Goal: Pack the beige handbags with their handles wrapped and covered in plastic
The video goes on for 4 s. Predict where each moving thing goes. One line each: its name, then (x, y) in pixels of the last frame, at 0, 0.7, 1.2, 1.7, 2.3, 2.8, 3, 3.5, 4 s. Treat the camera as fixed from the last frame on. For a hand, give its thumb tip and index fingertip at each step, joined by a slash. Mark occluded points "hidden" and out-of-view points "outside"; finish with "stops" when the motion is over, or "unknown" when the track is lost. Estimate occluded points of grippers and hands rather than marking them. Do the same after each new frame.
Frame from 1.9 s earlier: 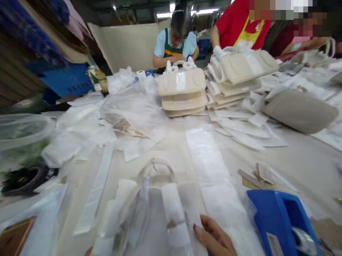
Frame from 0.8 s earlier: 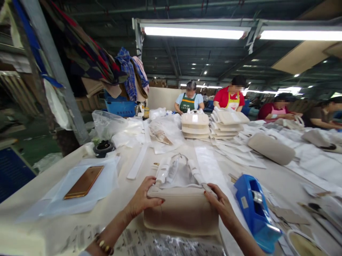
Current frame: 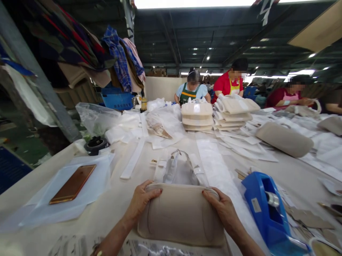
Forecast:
beige handbag with wrapped handles: (181, 206) (178, 208) (185, 181) (181, 183) (184, 201) (185, 206) (185, 203) (182, 201) (177, 199)
left hand: (161, 189)/(159, 188) (160, 186)/(155, 176) unknown
right hand: (204, 190)/(202, 192) (199, 186)/(202, 191) (201, 189)/(200, 189) (201, 189)/(201, 191) (199, 186)/(203, 194) (195, 178)/(201, 174) (193, 173)/(192, 172) (193, 182)/(192, 173) (191, 193)/(184, 183)

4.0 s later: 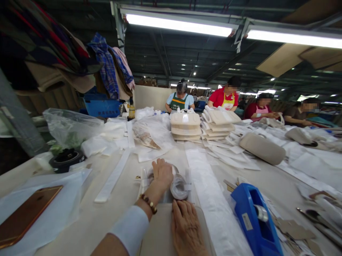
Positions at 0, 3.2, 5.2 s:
beige handbag with wrapped handles: (163, 224) (171, 218) (174, 213)
left hand: (168, 167)/(167, 168) (170, 172)/(169, 176) (181, 179)/(179, 180)
right hand: (179, 214)/(172, 202) (222, 216)/(226, 227) unknown

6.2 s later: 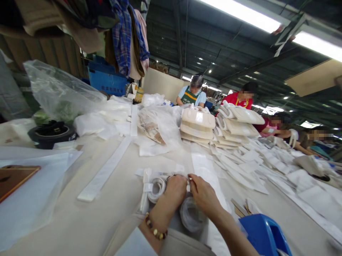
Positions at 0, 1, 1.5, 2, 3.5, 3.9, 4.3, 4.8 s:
beige handbag with wrapped handles: (171, 238) (163, 249) (163, 249) (163, 249) outside outside outside outside
translucent white wrapping strip: (189, 185) (185, 175) (190, 178) (173, 216) outside outside outside outside
left hand: (184, 183)/(185, 184) (180, 158)/(180, 173) (177, 155)/(188, 167) (177, 155)/(182, 163) outside outside outside outside
right hand: (193, 181)/(187, 176) (193, 178)/(187, 174) (190, 185)/(195, 175) outside/(164, 241) outside unknown

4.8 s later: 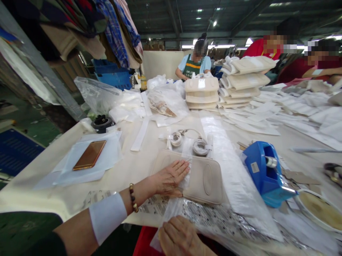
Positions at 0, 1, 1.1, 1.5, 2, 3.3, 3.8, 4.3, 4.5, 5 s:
beige handbag with wrapped handles: (188, 175) (185, 174) (185, 175) (184, 172) (186, 175) (186, 171) (183, 175) (183, 172) (184, 173) (181, 169)
translucent white wrapping strip: (181, 186) (183, 170) (183, 170) (184, 174) (186, 169) (188, 166) (185, 167) (187, 169) (187, 168) (185, 160)
piece of clear tape: hidden hidden hidden hidden hidden (292, 202) (227, 177) (185, 161) (186, 159) hidden
left hand: (182, 198)/(189, 171) (176, 186)/(175, 192) (175, 186)/(175, 192) (176, 182)/(180, 186) (179, 182)/(187, 174) (181, 181)/(189, 177) (181, 179)/(187, 173) (183, 181)/(187, 173) (182, 181)/(187, 173) (179, 179)/(184, 173)
right hand: (165, 232)/(165, 241) (182, 161)/(189, 169) (182, 160)/(189, 168) (185, 164)/(188, 168) (199, 158)/(198, 153) (289, 209)/(287, 221) (216, 201)/(221, 209) (187, 159)/(189, 161) (187, 160)/(187, 154) (192, 184)/(179, 173)

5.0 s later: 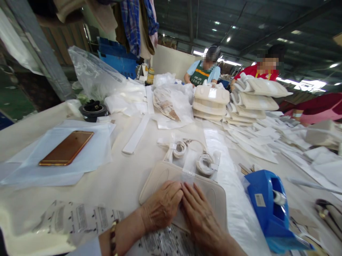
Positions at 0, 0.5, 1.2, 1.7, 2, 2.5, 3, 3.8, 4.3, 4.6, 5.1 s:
beige handbag with wrapped handles: (183, 191) (185, 194) (184, 194) (184, 194) (184, 194) (187, 194) (184, 195) (185, 193) (178, 214) (179, 201) (176, 201)
translucent white wrapping strip: (187, 176) (190, 186) (190, 186) (189, 187) (188, 186) (187, 187) (187, 184) (186, 201) stops
piece of clear tape: hidden hidden outside outside (250, 228) (186, 176) (188, 168) hidden hidden hidden hidden
left hand: (177, 201)/(184, 193) (178, 205)/(193, 196) (176, 202)/(190, 196) (176, 202)/(189, 197) (178, 205)/(190, 197) (183, 211)/(188, 193) (183, 210)/(188, 193) (160, 183)/(159, 165) (159, 167)/(156, 167) (173, 162)/(169, 157) (172, 161)/(170, 160)
right hand: (192, 211)/(178, 194) (308, 220)/(301, 221) outside outside unknown

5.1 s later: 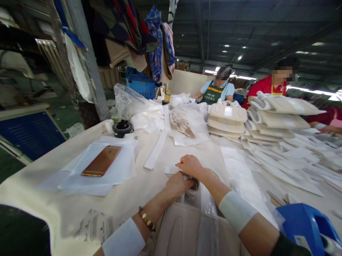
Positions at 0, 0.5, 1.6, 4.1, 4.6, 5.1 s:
beige handbag with wrapped handles: (195, 228) (193, 230) (185, 219) (191, 181) (191, 181) (187, 192)
left hand: (190, 181)/(187, 180) (188, 189)/(190, 189) (238, 197)/(229, 188) unknown
right hand: (177, 164)/(181, 166) (178, 165)/(181, 164) (227, 176)/(228, 179) (312, 195)/(312, 198) outside outside

